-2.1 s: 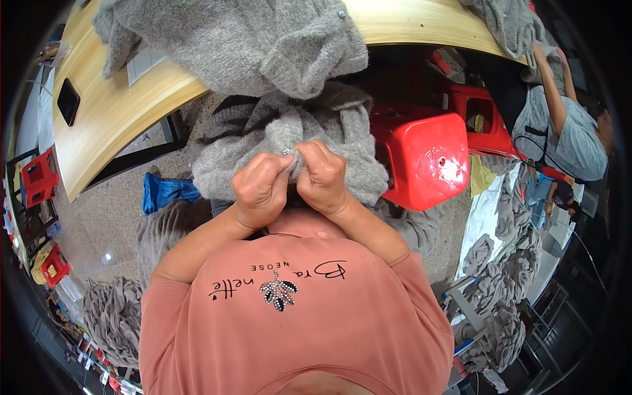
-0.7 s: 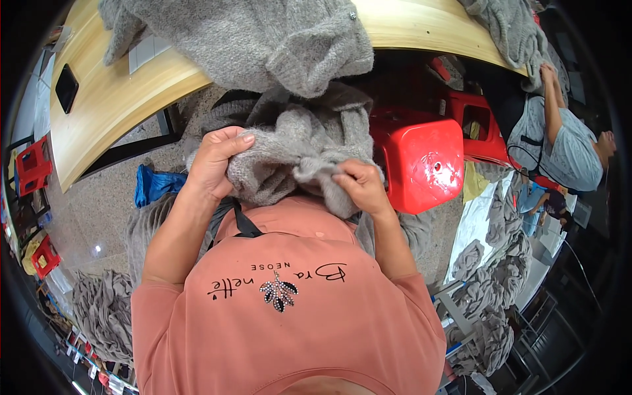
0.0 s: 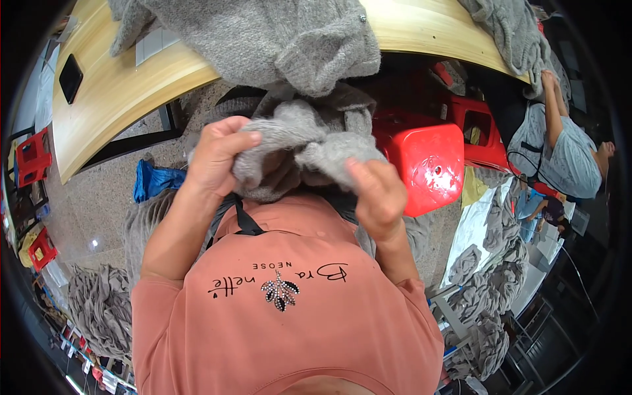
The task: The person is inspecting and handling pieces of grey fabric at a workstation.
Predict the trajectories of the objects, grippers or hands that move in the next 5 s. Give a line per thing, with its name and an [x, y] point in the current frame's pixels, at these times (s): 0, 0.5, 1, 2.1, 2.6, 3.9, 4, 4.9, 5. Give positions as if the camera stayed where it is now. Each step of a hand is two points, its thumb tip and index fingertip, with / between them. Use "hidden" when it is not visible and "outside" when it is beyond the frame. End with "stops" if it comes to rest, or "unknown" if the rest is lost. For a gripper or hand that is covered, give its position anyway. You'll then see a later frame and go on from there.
left hand: [255, 131]/[258, 130] [298, 163]/[296, 169] [293, 171]/[290, 174] [286, 172]/[286, 164] [282, 164]/[285, 160] [284, 181]/[282, 181] [273, 155]/[272, 156] [313, 174]/[312, 175] [311, 176]/[311, 178]
right hand: [357, 181]/[352, 165] [307, 184]/[302, 179] [303, 180]/[304, 174] [313, 170]/[294, 161] [309, 170]/[298, 162] [293, 166]/[298, 161] [315, 166]/[321, 155] [310, 208]/[300, 199] [308, 202]/[299, 194]

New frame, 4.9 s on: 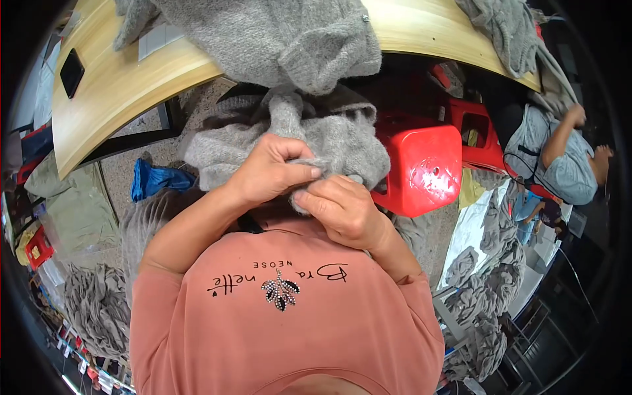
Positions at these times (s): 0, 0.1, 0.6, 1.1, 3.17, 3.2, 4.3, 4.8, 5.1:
grey knit cardigan: [296, 144] [293, 144] [294, 144] [292, 141] [432, 269] [433, 273] hidden hidden hidden
grey knit cardigan: [265, 38] [265, 38] [265, 38] [265, 38] [265, 38] [265, 38] outside [279, 1] [277, 33]
left hand: [317, 172]/[316, 173] [315, 174]/[314, 176] [304, 173]/[307, 172] [291, 170]/[296, 162] [438, 297]/[464, 288] [434, 283]/[459, 281] [338, 56]/[334, 22] [311, 215]/[309, 210] [285, 217]/[276, 211]
right hand: [313, 205]/[303, 196] [311, 199]/[303, 191] [318, 179]/[318, 171] [314, 173]/[305, 166] [329, 226]/[327, 214] [331, 227]/[330, 216] [330, 173]/[333, 161] [354, 151]/[381, 125] [305, 205]/[307, 181]

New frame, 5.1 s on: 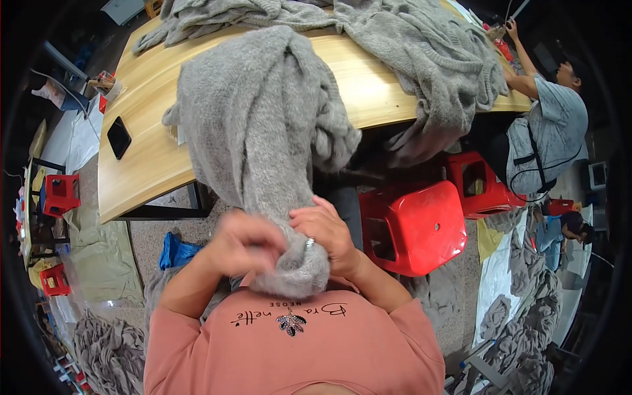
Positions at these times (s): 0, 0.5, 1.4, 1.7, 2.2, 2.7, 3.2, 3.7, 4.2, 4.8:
grey knit cardigan: [262, 133] [268, 137] [267, 165] [278, 242] [278, 218] [275, 222] [292, 230] [277, 234] [282, 237] [290, 229]
left hand: [277, 257]/[271, 254] [239, 170]/[250, 166] [261, 132]/[260, 118] [252, 265]/[264, 257] [210, 242]/[203, 233] [206, 214]/[212, 218] [228, 227]/[230, 219] [237, 248]/[240, 241] [218, 263]/[219, 258] [286, 219]/[284, 213]
right hand: [295, 252]/[295, 233] [310, 311]/[297, 298] [419, 318]/[403, 320] [401, 258]/[381, 259] [332, 211]/[322, 208] [356, 190]/[333, 188] [357, 201]/[348, 193] [340, 222]/[342, 209] [331, 219]/[332, 205] [327, 216]/[326, 206]

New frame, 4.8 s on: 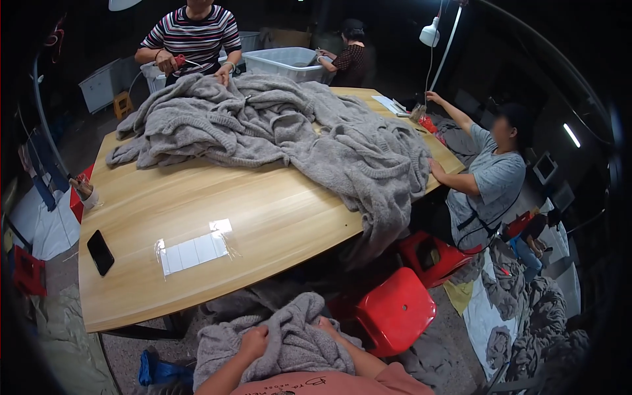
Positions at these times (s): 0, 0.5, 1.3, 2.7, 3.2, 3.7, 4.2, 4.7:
grey knit cardigan: [276, 344] [276, 342] [291, 333] [278, 343] [283, 339] [280, 342] [264, 354] [276, 333]
left hand: [270, 336]/[266, 331] [258, 330]/[257, 328] [287, 338]/[287, 327] [249, 358]/[252, 351] [273, 352]/[272, 344] [257, 359]/[250, 344] [206, 349]/[202, 344] [270, 344]/[268, 340]
right hand: [304, 327]/[302, 319] [314, 319]/[307, 315] [300, 345]/[292, 330] [294, 334]/[293, 309] [297, 351]/[287, 327] [327, 311]/[326, 304] [342, 312]/[339, 308] [279, 347]/[273, 341]

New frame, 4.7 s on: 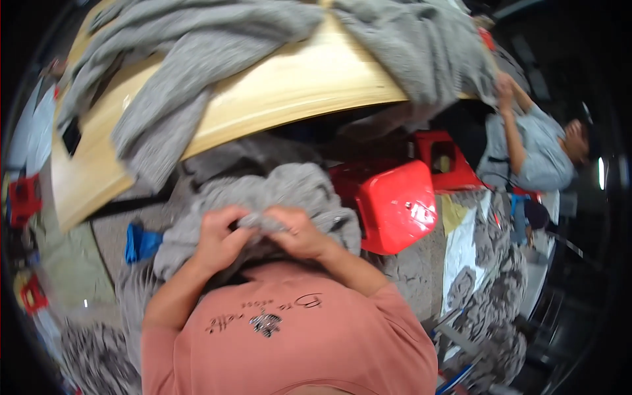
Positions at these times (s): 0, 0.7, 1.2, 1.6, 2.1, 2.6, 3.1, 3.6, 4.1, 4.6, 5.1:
grey knit cardigan: [265, 215] [292, 213] [293, 212] [284, 213] [282, 210] [277, 210] [271, 210] [274, 211] [272, 213] [287, 210] [286, 210]
left hand: [254, 230]/[253, 224] [245, 227]/[244, 226] [212, 194]/[219, 184] [244, 213]/[245, 213] [244, 217]/[248, 212] [242, 224]/[247, 219] [235, 223]/[243, 217] [241, 226]/[247, 219] [236, 224]/[241, 220] [229, 223]/[227, 221] [230, 222]/[227, 219]
right hand: [266, 235]/[259, 225] [253, 232]/[257, 226] [272, 218]/[260, 201] [261, 236]/[253, 226] [260, 233]/[260, 228] [260, 224]/[258, 218] [256, 223]/[256, 218] [259, 216]/[259, 210] [282, 229]/[278, 209] [261, 231]/[261, 223] [264, 222]/[258, 214]

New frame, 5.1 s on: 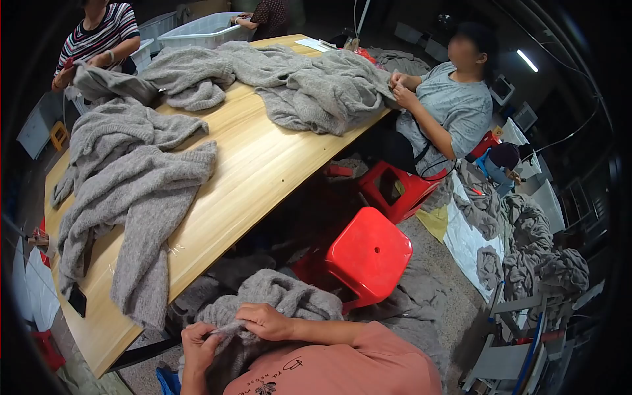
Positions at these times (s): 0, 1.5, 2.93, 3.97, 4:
grey knit cardigan: [257, 311] [235, 329] [235, 333] [244, 330] [244, 330]
left hand: [221, 335]/[218, 334] [220, 319]/[219, 316] [226, 328]/[220, 319] [214, 327]/[217, 317] [213, 326]/[216, 316]
right hand: [245, 326]/[237, 322] [270, 329]/[257, 328] [240, 323]/[238, 324] [274, 318]/[263, 309] [273, 316]/[263, 308]

